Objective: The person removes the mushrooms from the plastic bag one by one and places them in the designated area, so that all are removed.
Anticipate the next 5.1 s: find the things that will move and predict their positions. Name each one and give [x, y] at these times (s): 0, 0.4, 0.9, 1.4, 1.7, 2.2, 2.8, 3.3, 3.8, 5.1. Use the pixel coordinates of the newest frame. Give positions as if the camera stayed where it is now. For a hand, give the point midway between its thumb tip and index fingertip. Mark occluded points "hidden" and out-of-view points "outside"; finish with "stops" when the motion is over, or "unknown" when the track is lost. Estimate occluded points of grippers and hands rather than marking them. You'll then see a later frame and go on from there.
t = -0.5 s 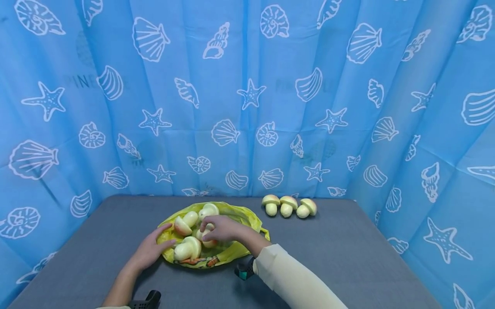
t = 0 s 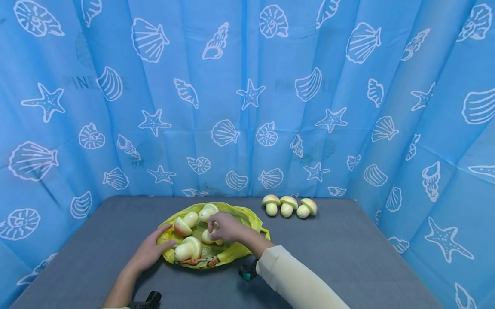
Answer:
cream mushroom with reddish cap: [211, 236] [214, 234] [224, 228] [239, 219] [251, 217] [275, 223] [298, 230] [311, 233] [325, 227] [330, 216]
right hand: [215, 236] [216, 233] [226, 227] [243, 217] [254, 216] [278, 221] [302, 229] [314, 230] [329, 225] [333, 213]

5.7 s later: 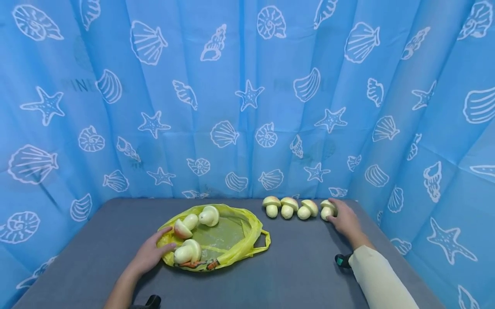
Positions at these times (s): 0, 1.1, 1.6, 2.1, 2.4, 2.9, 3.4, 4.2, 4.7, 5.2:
right hand: [333, 208] [331, 200] [312, 189] [289, 181] [279, 180] [262, 182] [250, 183] [223, 198] [208, 211] [207, 226]

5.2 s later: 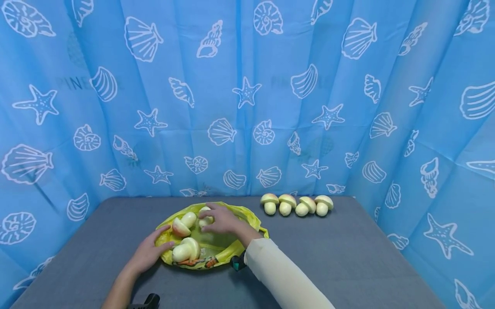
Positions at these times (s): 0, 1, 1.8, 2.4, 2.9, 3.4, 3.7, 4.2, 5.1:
cream mushroom with reddish cap: [206, 218] [209, 229] [219, 226] [230, 223] [246, 217] [256, 216] [263, 217] [271, 221] [277, 224]
right hand: [205, 224] [206, 226] [216, 222] [228, 218] [247, 213] [253, 215] [260, 216] [268, 221] [273, 226]

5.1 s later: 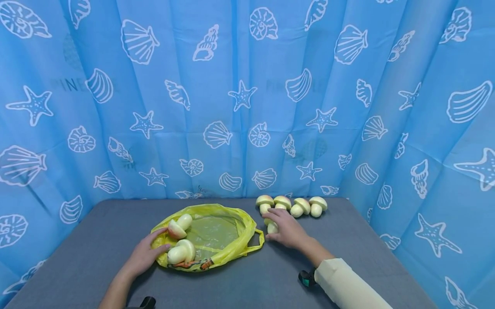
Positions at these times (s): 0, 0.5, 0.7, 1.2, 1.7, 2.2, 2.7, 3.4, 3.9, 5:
right hand: [269, 227] [269, 225] [269, 224] [271, 220] [266, 214] [254, 211] [239, 214] [210, 230] [192, 239] [177, 252]

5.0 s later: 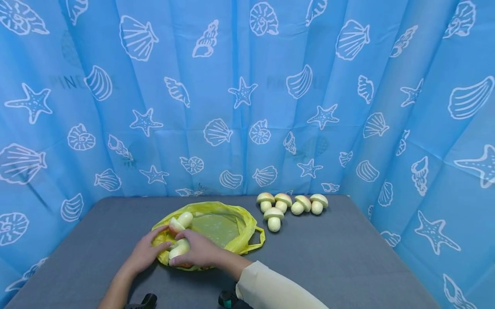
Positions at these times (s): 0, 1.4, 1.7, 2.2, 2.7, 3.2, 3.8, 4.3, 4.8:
cream mushroom with reddish cap: [180, 251] [216, 237] [230, 234] [244, 223] [263, 219] [280, 216] [293, 220] stops
right hand: [178, 250] [213, 241] [226, 236] [241, 223] [260, 220] [279, 211] [292, 214] [293, 219] [291, 221]

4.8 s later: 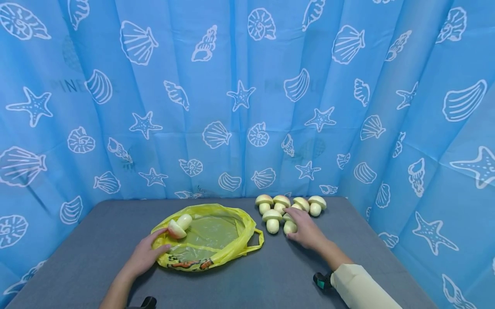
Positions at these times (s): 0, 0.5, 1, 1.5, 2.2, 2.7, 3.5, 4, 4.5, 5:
right hand: [290, 223] [291, 222] [294, 220] [297, 216] [296, 205] [285, 197] [260, 197] [244, 198] [227, 203] [210, 212]

